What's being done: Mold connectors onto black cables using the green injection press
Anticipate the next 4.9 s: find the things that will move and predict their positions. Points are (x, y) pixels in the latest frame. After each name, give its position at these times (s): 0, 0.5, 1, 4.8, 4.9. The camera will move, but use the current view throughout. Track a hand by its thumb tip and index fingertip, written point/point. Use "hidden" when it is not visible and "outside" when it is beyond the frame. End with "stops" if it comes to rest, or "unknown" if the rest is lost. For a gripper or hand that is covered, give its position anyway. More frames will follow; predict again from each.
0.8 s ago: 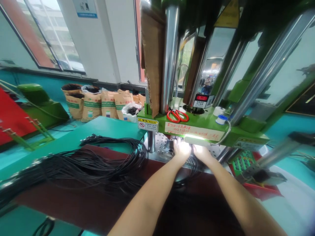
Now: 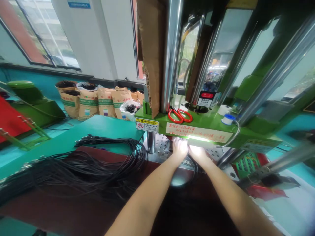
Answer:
bunch of black cables: (194, 168) (195, 168) (194, 167) (196, 175) (196, 175)
left hand: (186, 142)/(187, 142) (188, 149)/(187, 141) (187, 146)/(186, 139) outside/(115, 228) outside/(114, 228)

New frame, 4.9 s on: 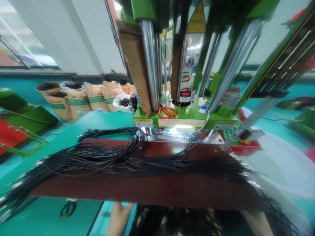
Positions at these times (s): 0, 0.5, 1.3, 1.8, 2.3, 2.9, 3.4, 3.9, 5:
bunch of black cables: hidden hidden (210, 161) (212, 185) (227, 208) (225, 202) (221, 195) (198, 169) (210, 191)
left hand: (134, 196)/(130, 192) (186, 206)/(185, 188) (206, 163)/(205, 162) (213, 192)/(208, 198) (235, 223)/(229, 219) (240, 186)/(236, 196) (231, 171)/(227, 178) (206, 150)/(205, 157) (229, 178)/(219, 178)
right hand: (237, 197)/(242, 185) (239, 204)/(238, 195) outside/(240, 215) (256, 175)/(240, 159) (230, 184)/(218, 183) (239, 168)/(221, 156) (216, 157)/(204, 156) (197, 143)/(196, 130) (234, 173)/(226, 179)

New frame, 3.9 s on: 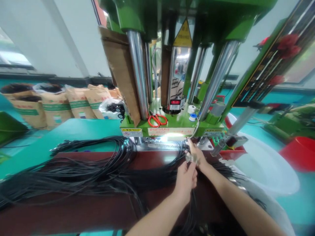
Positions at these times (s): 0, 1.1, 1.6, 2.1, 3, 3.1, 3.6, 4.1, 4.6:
bunch of black cables: (190, 180) (202, 202) (202, 202) (198, 199) (195, 204) stops
metal connector fixture bar: hidden (214, 173) (211, 171) (213, 169) (210, 169) (209, 169) (207, 172) (209, 174) (209, 179)
left hand: (196, 159)/(196, 166) (219, 186)/(210, 187) (220, 190)/(211, 191) (213, 182)/(206, 183) (203, 171)/(200, 176) (206, 174)/(202, 179) (208, 177)/(201, 183) (207, 172)/(199, 187) (204, 172)/(196, 187)
right hand: (187, 150)/(187, 137) (224, 181)/(217, 187) (222, 185)/(212, 178) (225, 185)/(217, 175) (223, 186)/(215, 176) (223, 187)/(214, 176) (219, 188)/(212, 177) (225, 189)/(214, 179) (223, 192)/(213, 180)

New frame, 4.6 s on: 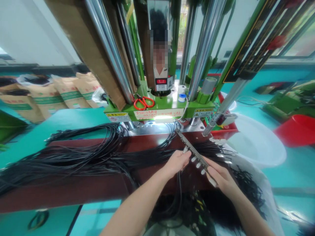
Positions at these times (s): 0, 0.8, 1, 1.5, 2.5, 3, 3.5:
bunch of black cables: (180, 178) (180, 179) (181, 178) (180, 175) (180, 175) (180, 177) (185, 167)
metal connector fixture bar: (197, 156) (197, 155) (195, 156) (196, 156) (193, 157) (193, 158) (191, 142)
left hand: (191, 150)/(184, 163) (187, 148)/(184, 157) (187, 148)/(182, 157) (174, 142)/(176, 152) (180, 148)/(174, 162) (181, 150)/(179, 158) (177, 170)/(177, 165)
right hand: (208, 166)/(201, 156) (210, 165)/(201, 157) (207, 168)/(200, 156) (210, 165)/(200, 155) (207, 167)/(198, 158) (210, 169)/(200, 160) (203, 148)/(198, 143)

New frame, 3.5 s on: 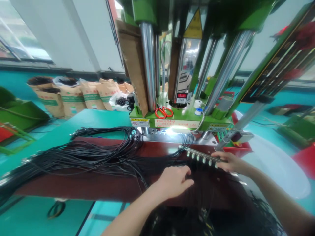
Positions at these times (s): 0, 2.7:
bunch of black cables: (185, 144) (178, 149)
left hand: (192, 181)/(190, 177) (180, 132)/(184, 129)
right hand: (217, 163)/(211, 157) (180, 139)/(182, 135)

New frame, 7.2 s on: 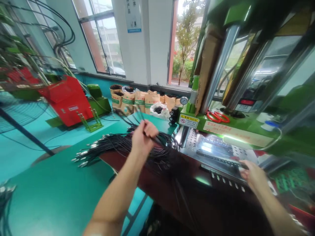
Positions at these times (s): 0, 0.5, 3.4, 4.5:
bunch of black cables: (150, 136) (147, 129) (164, 131) (164, 131)
bunch of black cables: (219, 197) (219, 197) (215, 167) (217, 168)
metal connector fixture bar: (219, 159) (224, 165) hidden hidden
left hand: (145, 122)/(147, 127) (147, 124)/(146, 127) (206, 147)/(205, 142) (214, 145)/(214, 144)
right hand: (242, 161)/(241, 161) (247, 178)/(245, 175) (229, 153)/(228, 154) (224, 147)/(220, 146)

